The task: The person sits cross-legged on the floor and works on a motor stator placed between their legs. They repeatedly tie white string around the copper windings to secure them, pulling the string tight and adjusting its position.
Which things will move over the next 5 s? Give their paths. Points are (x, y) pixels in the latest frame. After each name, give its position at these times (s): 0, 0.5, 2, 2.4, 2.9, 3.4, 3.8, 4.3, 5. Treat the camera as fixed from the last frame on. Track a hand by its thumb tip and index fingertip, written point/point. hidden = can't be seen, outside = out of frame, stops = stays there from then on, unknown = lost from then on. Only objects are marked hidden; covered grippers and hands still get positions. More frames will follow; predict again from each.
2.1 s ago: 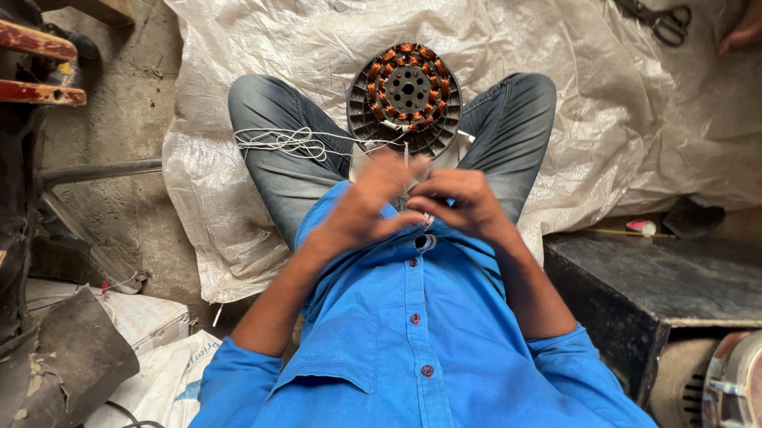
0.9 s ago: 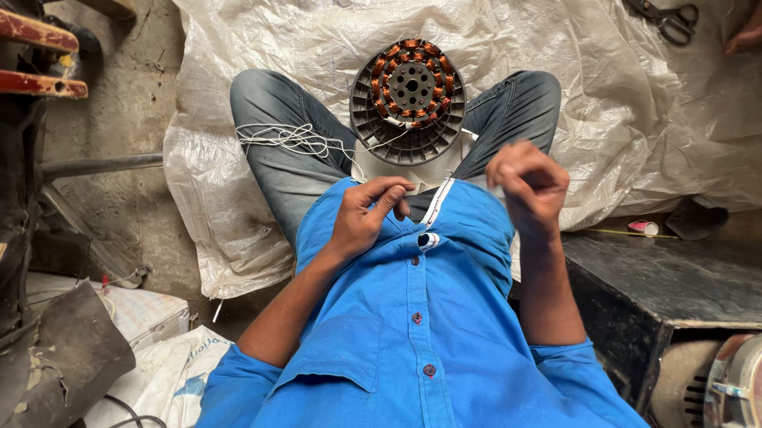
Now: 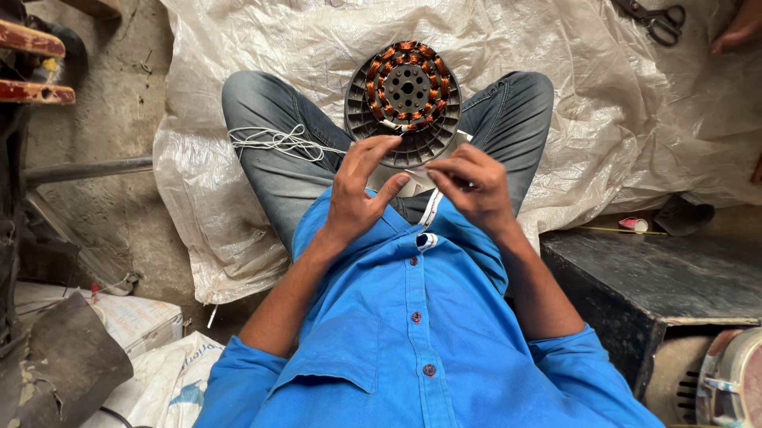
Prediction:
left hand: (403, 178)/(392, 144) (413, 154)/(405, 160) (410, 157)/(411, 169) stops
right hand: (431, 175)/(430, 164) (431, 154)/(440, 154) (416, 95)/(422, 94) (418, 112)/(426, 109) (414, 120)/(416, 118) (411, 115)/(417, 111) (412, 113)/(415, 110) (408, 111)/(412, 106) (418, 95)/(417, 95)

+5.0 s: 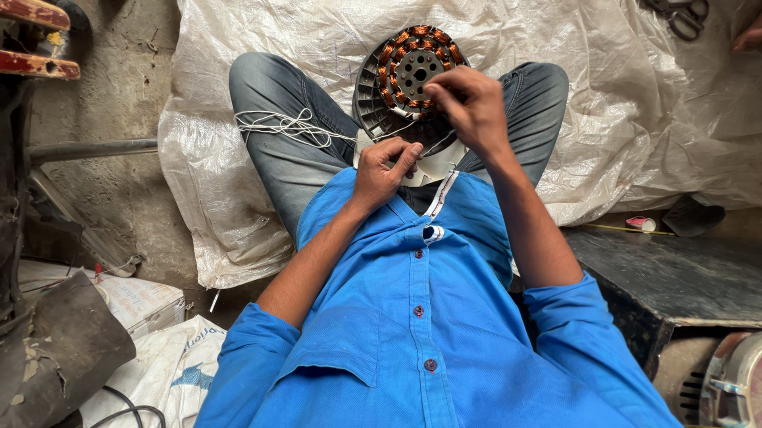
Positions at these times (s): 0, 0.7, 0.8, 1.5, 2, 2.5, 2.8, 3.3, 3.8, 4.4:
left hand: (419, 148)/(417, 161) (413, 147)/(413, 143) (415, 141)/(419, 141) (420, 149)/(421, 146) (420, 150)/(423, 149) (420, 150)/(422, 148) (414, 141)/(418, 139) (408, 141)/(416, 124) (405, 139)/(414, 130) (413, 183)/(414, 167)
right hand: (429, 87)/(428, 87) (436, 154)/(443, 151) (435, 151)/(443, 149) (430, 102)/(437, 103) (430, 102)/(439, 102) (419, 100)/(429, 97) (415, 92)/(426, 87) (409, 102)/(416, 90) (409, 101)/(415, 90) (408, 195)/(408, 169)

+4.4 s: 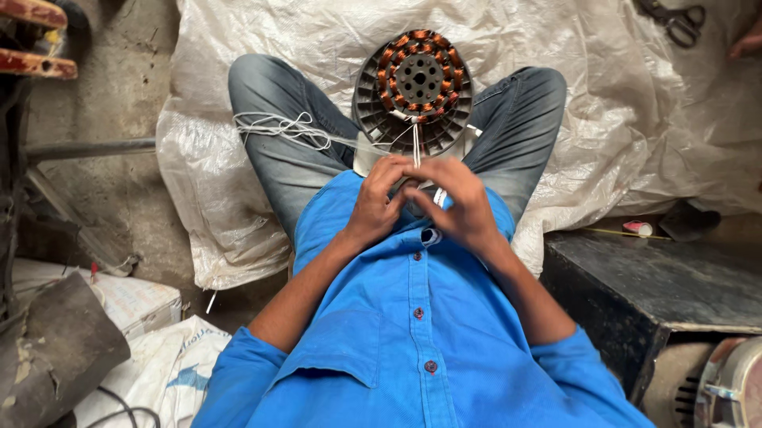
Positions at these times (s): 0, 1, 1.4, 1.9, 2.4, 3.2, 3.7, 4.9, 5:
white string: (298, 131) (313, 143) (316, 143) (404, 151) (406, 149) (415, 143) (432, 148) (450, 178) (459, 184)
left hand: (415, 187)/(416, 170) (431, 228)/(434, 227) (404, 188)/(417, 200) (413, 170)/(410, 170) (409, 165)/(410, 161) (413, 165)/(413, 159) (404, 157)/(405, 153) (415, 165)/(417, 162) (417, 165)/(419, 160)
right hand: (411, 198)/(411, 172) (440, 203)/(436, 169) (484, 182)/(476, 174) (651, 168)/(651, 159) (455, 170)/(457, 163) (445, 151)/(463, 128) (498, 243)/(499, 232) (546, 306)/(543, 310) (671, 395)/(651, 394)

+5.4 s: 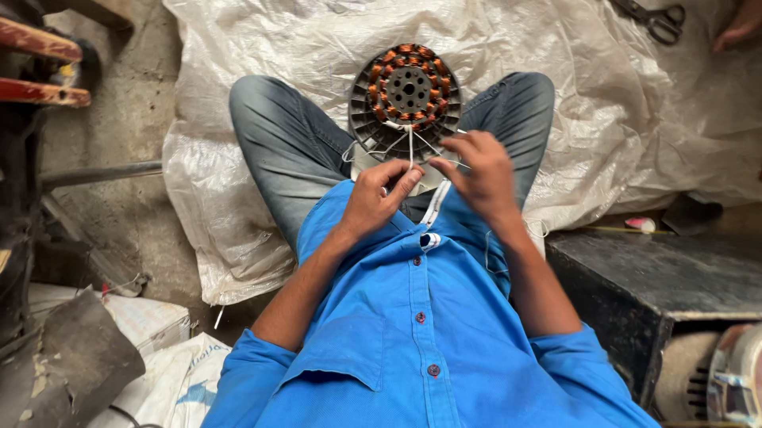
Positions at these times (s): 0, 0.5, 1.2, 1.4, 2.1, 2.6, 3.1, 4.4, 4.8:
white string: (412, 149) (443, 170) (425, 178) (426, 172) (409, 122) (417, 113) (406, 105) (420, 170) (419, 129)
left hand: (418, 176)/(421, 172) (410, 175)/(416, 173) (435, 219)/(447, 217) (431, 203)/(449, 200) (361, 44)/(380, 42) (399, 111)/(394, 99) (405, 132)/(402, 117) (407, 128)/(408, 112) (407, 130)/(410, 112)
right hand: (433, 165)/(445, 145) (529, 262)/(532, 252) (640, 277)/(625, 250) (516, 174)/(527, 158) (419, 150)/(421, 145) (425, 137)/(426, 130) (410, 100)/(414, 96) (500, 315)/(483, 324) (415, 146)/(429, 133)

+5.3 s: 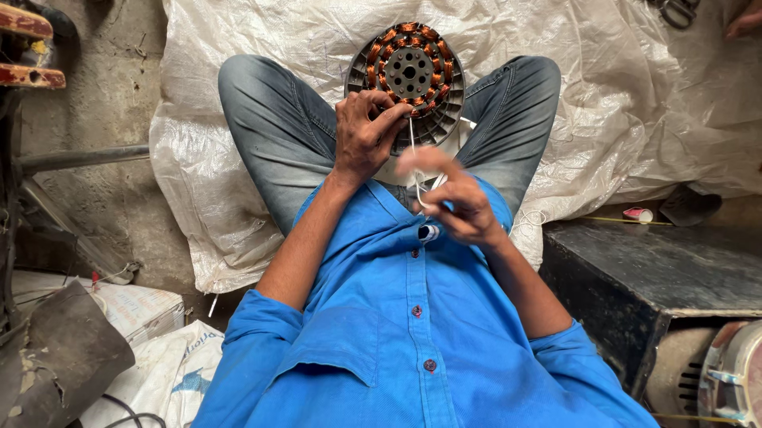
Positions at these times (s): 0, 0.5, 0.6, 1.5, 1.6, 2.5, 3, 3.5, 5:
white string: (416, 166) (413, 179) (411, 184) (414, 183) (415, 183) (415, 188) (407, 180) (429, 202) (402, 211)
left hand: (406, 123)/(408, 106) (398, 121)/(406, 110) (392, 123)/(408, 113) (391, 124)/(403, 118) (392, 124)/(404, 116) (397, 121)/(405, 111) (418, 201)/(421, 191) (419, 212)/(406, 205) (402, 188)/(409, 184)
right hand: (425, 210)/(424, 206) (456, 187)/(445, 205) (454, 184)/(443, 200) (462, 197)/(449, 210) (461, 197)/(448, 209) (441, 220)/(430, 233) (437, 215)/(436, 210) (558, 139)/(577, 133) (416, 188)/(414, 173)

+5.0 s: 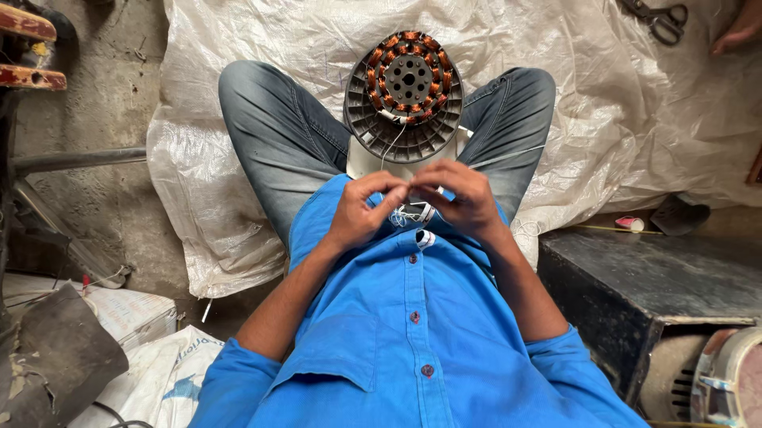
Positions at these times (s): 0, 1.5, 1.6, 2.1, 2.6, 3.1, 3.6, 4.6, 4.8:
left hand: (402, 191)/(409, 187) (400, 147)/(393, 130) (401, 146)/(395, 132) (399, 143)/(397, 133) (401, 143)/(393, 131) (396, 136)/(390, 135) (401, 138)/(409, 126) (425, 198)/(428, 191) (416, 196)/(419, 190)
right hand: (417, 192)/(415, 177) (439, 103)/(445, 102) (435, 100)/(440, 100) (431, 100)/(437, 100) (429, 86)/(432, 87) (424, 81)/(428, 85) (416, 87)/(420, 90) (376, 290)/(366, 256) (423, 226)/(423, 210)

